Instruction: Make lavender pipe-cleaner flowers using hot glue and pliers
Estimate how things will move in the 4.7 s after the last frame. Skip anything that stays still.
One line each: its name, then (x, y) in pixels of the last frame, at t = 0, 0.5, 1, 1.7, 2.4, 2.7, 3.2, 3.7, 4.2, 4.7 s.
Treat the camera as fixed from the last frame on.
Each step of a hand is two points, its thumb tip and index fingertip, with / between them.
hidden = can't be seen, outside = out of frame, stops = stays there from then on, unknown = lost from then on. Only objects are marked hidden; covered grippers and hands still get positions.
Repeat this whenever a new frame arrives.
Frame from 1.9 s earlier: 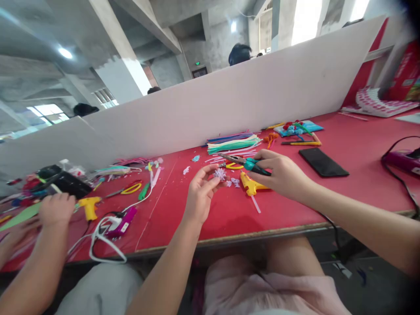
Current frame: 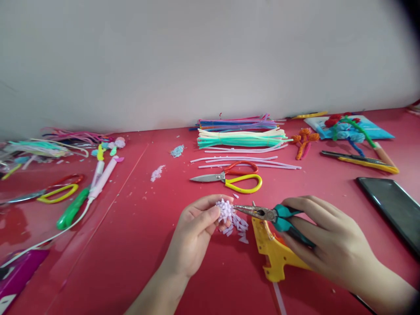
left hand: (221, 209)/(229, 200) (221, 206)/(227, 199) (218, 207)/(223, 198) (225, 211)/(226, 200) (223, 210)/(224, 198) (224, 211)/(224, 199) stops
right hand: (285, 230)/(287, 230) (284, 229)/(286, 230) (281, 226)/(285, 230) (281, 228)/(285, 231) (280, 229)/(285, 232) (280, 231)/(284, 234) (279, 232)/(284, 236) (289, 228)/(288, 228) (284, 229)/(285, 229) (280, 231)/(282, 238)

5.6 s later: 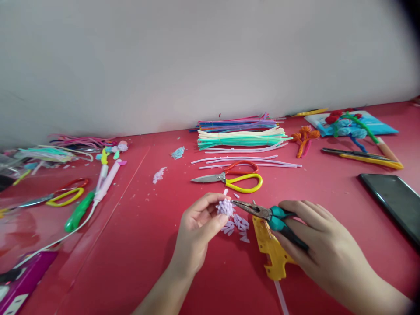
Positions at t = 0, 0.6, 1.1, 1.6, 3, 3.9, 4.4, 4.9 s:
right hand: (279, 229)/(280, 235) (282, 225)/(282, 227) (277, 233)/(277, 238) (275, 233)/(276, 240) (276, 243)/(276, 251) (285, 233)/(282, 229) (278, 238)/(282, 249) (274, 241)/(278, 249)

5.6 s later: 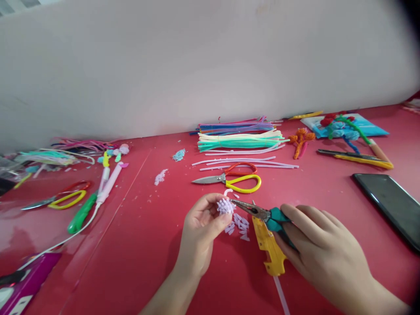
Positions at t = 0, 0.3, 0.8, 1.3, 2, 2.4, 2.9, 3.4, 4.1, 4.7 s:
lavender pipe-cleaner flower: (226, 207) (225, 205) (221, 202) (223, 204) (225, 204) (226, 205) (223, 204) (223, 205) (215, 198) (223, 201)
left hand: (231, 213)/(225, 200) (229, 209)/(225, 198) (222, 208)/(219, 199) (226, 209)/(221, 199) (230, 210)/(221, 201) (230, 208)/(222, 201) (226, 205)/(219, 201) (224, 209)/(223, 202) (219, 204)/(215, 193) (223, 206)/(220, 197)
right hand: (282, 230)/(281, 231) (277, 228)/(280, 231) (275, 231)/(277, 235) (273, 234)/(276, 242) (275, 230)/(275, 236) (279, 229)/(280, 231) (276, 225)/(280, 229) (275, 227)/(273, 226) (279, 231)/(277, 232) (277, 230)/(274, 239)

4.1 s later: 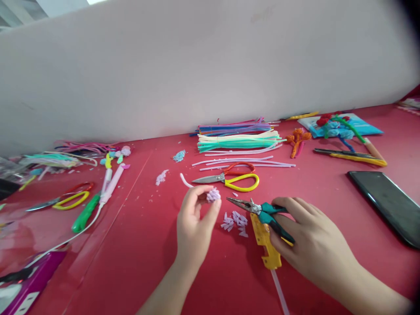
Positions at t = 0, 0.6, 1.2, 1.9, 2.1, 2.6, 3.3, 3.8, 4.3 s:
lavender pipe-cleaner flower: (213, 195) (221, 197) (220, 199) (221, 202) (222, 202) (223, 202) (218, 198) (219, 193) (226, 201)
teal-handled needle-nose pliers: (262, 211) (263, 211) (262, 211) (261, 213) (261, 213) (263, 211) (264, 209) (264, 207) (283, 187)
left hand: (217, 201)/(213, 191) (221, 202)/(218, 194) (219, 202)/(218, 194) (221, 203)/(219, 194) (221, 204)/(220, 195) (221, 203)/(220, 196) (216, 201)/(215, 192) (218, 201)/(215, 188) (226, 209)/(217, 193)
right hand: (275, 226)/(273, 227) (273, 224)/(270, 233) (273, 226)/(271, 235) (271, 227)/(270, 238) (271, 228)/(271, 239) (272, 225)/(269, 227) (271, 224)/(271, 225) (270, 222)/(269, 230) (284, 200)/(281, 205)

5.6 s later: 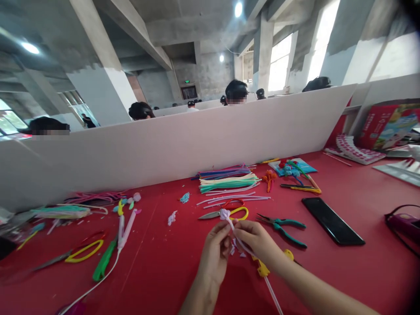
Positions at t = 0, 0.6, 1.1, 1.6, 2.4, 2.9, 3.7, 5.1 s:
lavender pipe-cleaner flower: (225, 214) (225, 209) (237, 204) (241, 210) (231, 201) (246, 207) hidden (246, 188)
left hand: (231, 224)/(231, 225) (232, 213)/(233, 219) (242, 208)/(241, 213) (247, 217)/(247, 220) (236, 208)/(239, 208) (246, 220)/(245, 215) (227, 216)/(228, 232) (252, 207)/(256, 211)
right hand: (232, 229)/(235, 241) (235, 228)/(243, 247) (258, 244)/(255, 253) (249, 231)/(252, 236) (264, 238)/(257, 235) (254, 216)/(256, 222) unknown

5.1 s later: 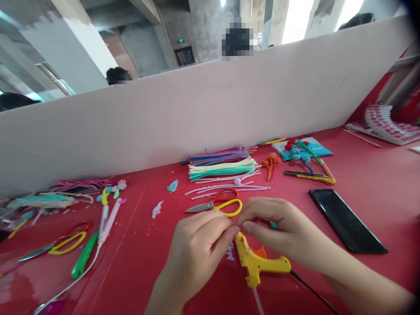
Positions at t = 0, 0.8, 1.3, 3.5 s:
left hand: (236, 231)/(241, 237) (232, 227)/(232, 242) (234, 227)/(235, 247) (258, 226)/(259, 207)
right hand: (244, 229)/(242, 237) (237, 226)/(242, 227) (236, 228)/(242, 233) (228, 276)/(212, 251)

